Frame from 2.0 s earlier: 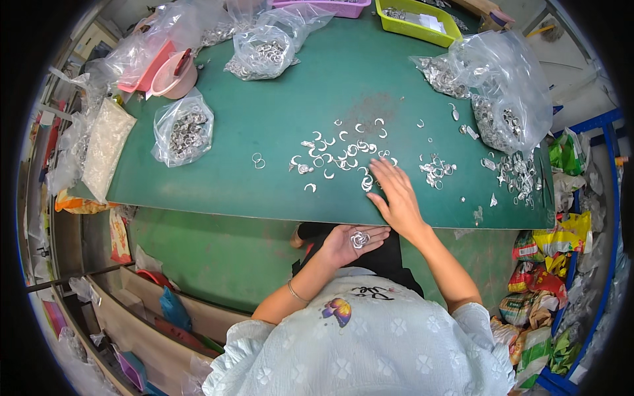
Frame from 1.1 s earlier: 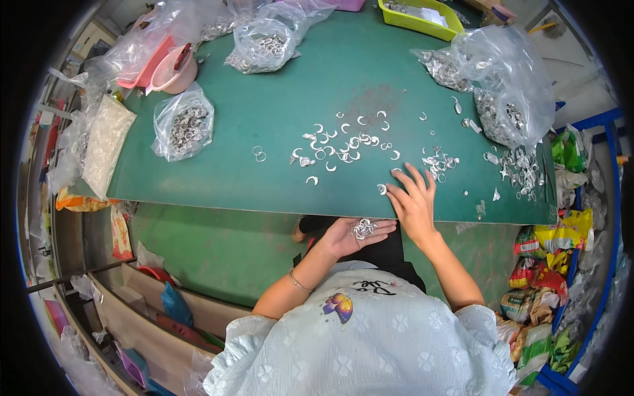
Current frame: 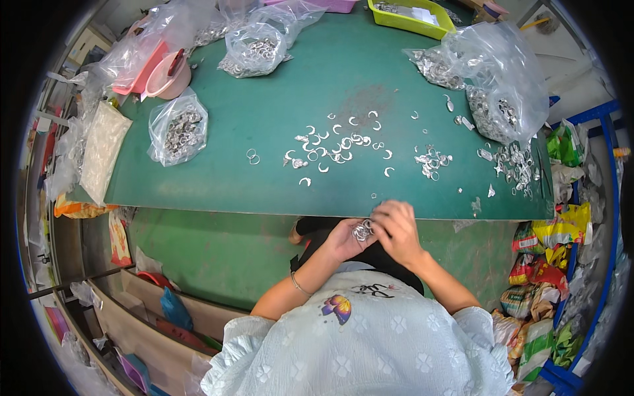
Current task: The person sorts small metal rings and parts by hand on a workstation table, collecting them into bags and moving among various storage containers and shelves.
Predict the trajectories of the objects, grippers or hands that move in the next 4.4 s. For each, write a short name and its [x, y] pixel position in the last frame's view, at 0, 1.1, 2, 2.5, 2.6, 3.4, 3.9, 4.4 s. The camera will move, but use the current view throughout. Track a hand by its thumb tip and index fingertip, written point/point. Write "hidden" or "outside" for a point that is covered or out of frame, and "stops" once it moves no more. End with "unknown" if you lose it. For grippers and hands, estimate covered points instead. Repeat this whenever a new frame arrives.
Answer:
handful of silver crescent metal pieces: [364, 231] [367, 232] [369, 236] [370, 236] [371, 236] [378, 241] [388, 236] [387, 235]
left hand: [360, 217]/[372, 216] [366, 220]/[376, 217] [376, 225]/[387, 223] [370, 218]/[384, 220] [372, 219]/[383, 221] [384, 227]/[395, 226] [394, 220]/[407, 223] [391, 222]/[401, 221]
right hand: [377, 225]/[378, 215] [384, 236]/[380, 209] [409, 148]/[413, 131] [379, 252]/[381, 223] [387, 247]/[386, 222] [440, 185]/[433, 167] [422, 211]/[432, 188] [401, 240]/[408, 213]

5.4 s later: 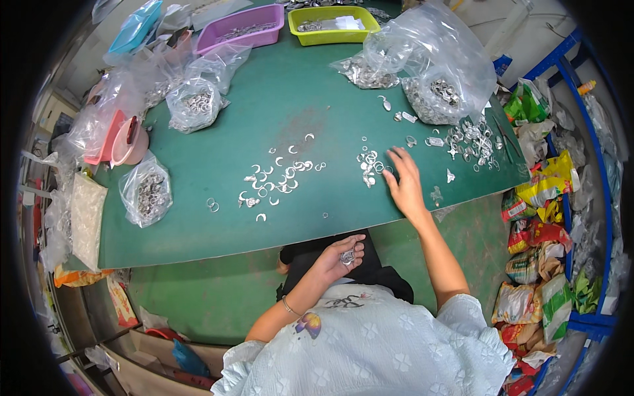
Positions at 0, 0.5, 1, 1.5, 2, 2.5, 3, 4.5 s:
handful of silver crescent metal pieces: [348, 257] [349, 258] [348, 255] [332, 254] [317, 253] [314, 252] [315, 250] [317, 248]
left hand: [353, 238]/[362, 239] [357, 241]/[366, 237] [354, 241]/[363, 233] [325, 236]/[341, 237] [307, 232]/[334, 236] [301, 231]/[320, 226] [297, 229]/[319, 227] [308, 229]/[325, 222]
right hand: [385, 171]/[390, 153] [390, 165]/[391, 155] [382, 168]/[381, 157] [292, 175]/[286, 153] [310, 222]/[301, 194] [318, 247]/[302, 218] [320, 243]/[307, 219] [307, 254]/[307, 248]

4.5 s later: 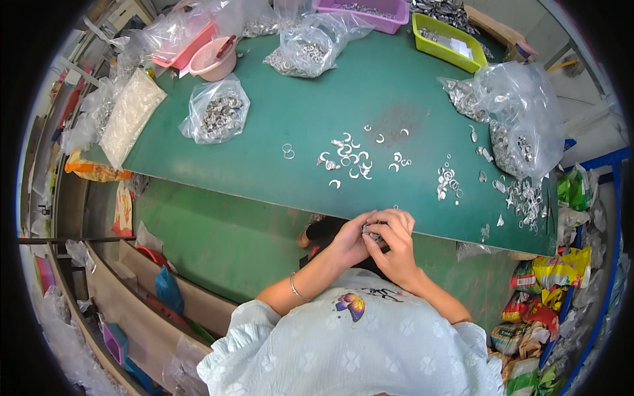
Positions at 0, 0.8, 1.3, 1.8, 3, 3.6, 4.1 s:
handful of silver crescent metal pieces: [372, 234] [357, 234] [354, 247] [351, 249] [352, 236] stops
left hand: [371, 213]/[390, 213] [366, 217]/[377, 217] [360, 225]/[370, 234] [360, 234]/[371, 232] [348, 220]/[369, 223] [358, 218]/[372, 221] [356, 215]/[375, 222]
right hand: [369, 235]/[373, 229] [445, 124]/[438, 121] [376, 154]/[374, 139] [368, 186]/[367, 170] [365, 229]/[361, 200] [347, 156]/[349, 133] [355, 199]/[352, 166]

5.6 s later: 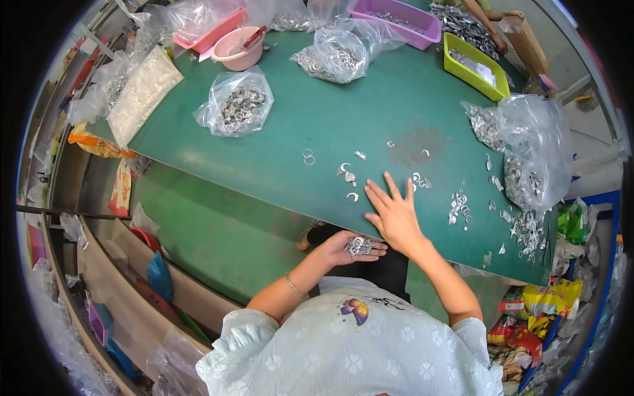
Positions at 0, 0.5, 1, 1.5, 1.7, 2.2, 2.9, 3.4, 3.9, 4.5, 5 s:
handful of silver crescent metal pieces: [359, 247] [356, 246] [347, 243] [351, 244] [356, 246] [360, 249] [365, 249] [365, 250] [367, 255] stops
left hand: [364, 231]/[381, 238] [359, 230]/[370, 230] [350, 230]/[360, 230] [356, 229]/[368, 233] [361, 232]/[373, 235] [361, 234]/[374, 236] [366, 236]/[382, 239] [369, 236]/[381, 240] [374, 242]/[386, 246] stops
right hand: [368, 217]/[369, 190] [355, 235]/[355, 207] [352, 254]/[347, 226] [354, 193]/[354, 168] [364, 201]/[365, 173] [368, 263]/[366, 227] [392, 234]/[394, 212] [410, 183]/[413, 178] [428, 159]/[430, 159] [416, 152]/[426, 149] [410, 154]/[420, 148]

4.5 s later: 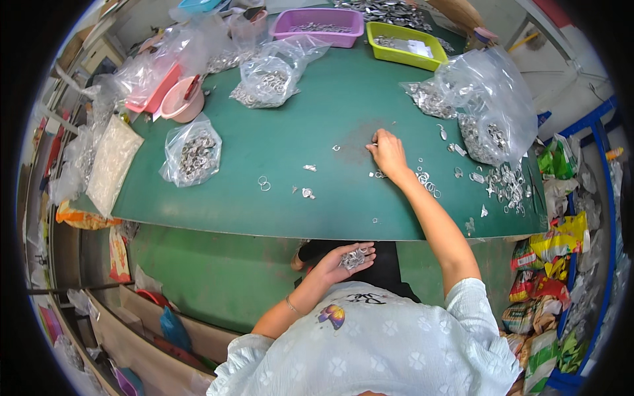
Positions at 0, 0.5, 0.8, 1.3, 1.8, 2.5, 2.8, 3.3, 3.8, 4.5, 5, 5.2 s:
handful of silver crescent metal pieces: [353, 258] [350, 258] [350, 258] [361, 257] [364, 261] [365, 261] [367, 250] [372, 210] [380, 164] [399, 144] [413, 130] [428, 147]
left hand: [357, 244]/[370, 244] [353, 244]/[367, 244] [354, 244]/[367, 243] [363, 242]/[374, 242] [368, 246]/[380, 245] [370, 247]/[381, 244] [370, 235]/[383, 231] [368, 190]/[382, 190] [369, 149]/[379, 150] [394, 111]/[406, 105] outside unknown
right hand: [367, 147]/[377, 140] [362, 151]/[370, 141] [364, 150]/[369, 143] [385, 234]/[385, 227] [415, 175]/[421, 174] [424, 173]/[427, 174] [426, 171]/[429, 165] [394, 195]/[394, 185] [399, 147]/[385, 141] [387, 124]/[372, 114] [423, 112]/[417, 109] [437, 129]/[432, 130]

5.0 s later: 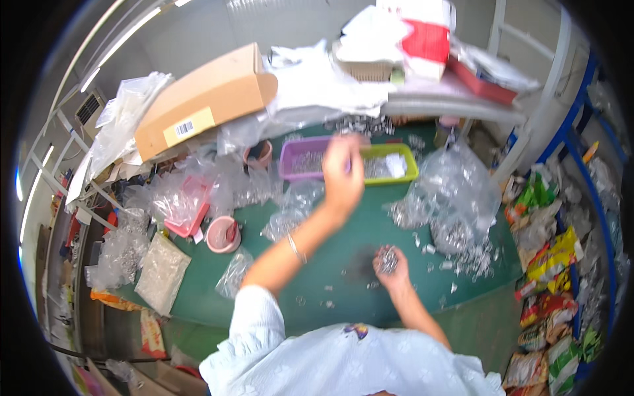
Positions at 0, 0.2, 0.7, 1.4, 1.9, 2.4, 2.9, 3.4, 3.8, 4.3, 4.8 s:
handful of silver crescent metal pieces: [387, 260] [399, 267] [405, 275] [414, 274] [396, 289] [393, 297] [400, 288] [393, 284] [379, 272] [347, 226] [349, 223]
small clear plastic bag: hidden hidden [352, 48] [363, 169] [368, 266] [364, 270] [382, 268] [385, 273] [388, 271] [351, 222] [336, 214]
left hand: [357, 153]/[361, 147] [344, 63]/[335, 51] [339, 41]/[328, 47] [395, 210]/[399, 207] [385, 276]/[386, 266] [385, 282]/[386, 269] [393, 286]/[396, 272] [392, 276]/[393, 267] [379, 257]/[380, 248] [340, 225]/[335, 217] [327, 244]/[321, 237]
right hand: [393, 245]/[389, 247] [405, 251]/[401, 255] [411, 261]/[407, 263] [418, 256]/[415, 260] [397, 274]/[389, 275] [396, 282]/[388, 282] [403, 279]/[396, 276] [396, 278]/[392, 272] [410, 283]/[412, 273] [407, 299]/[414, 285] [406, 292]/[409, 287]

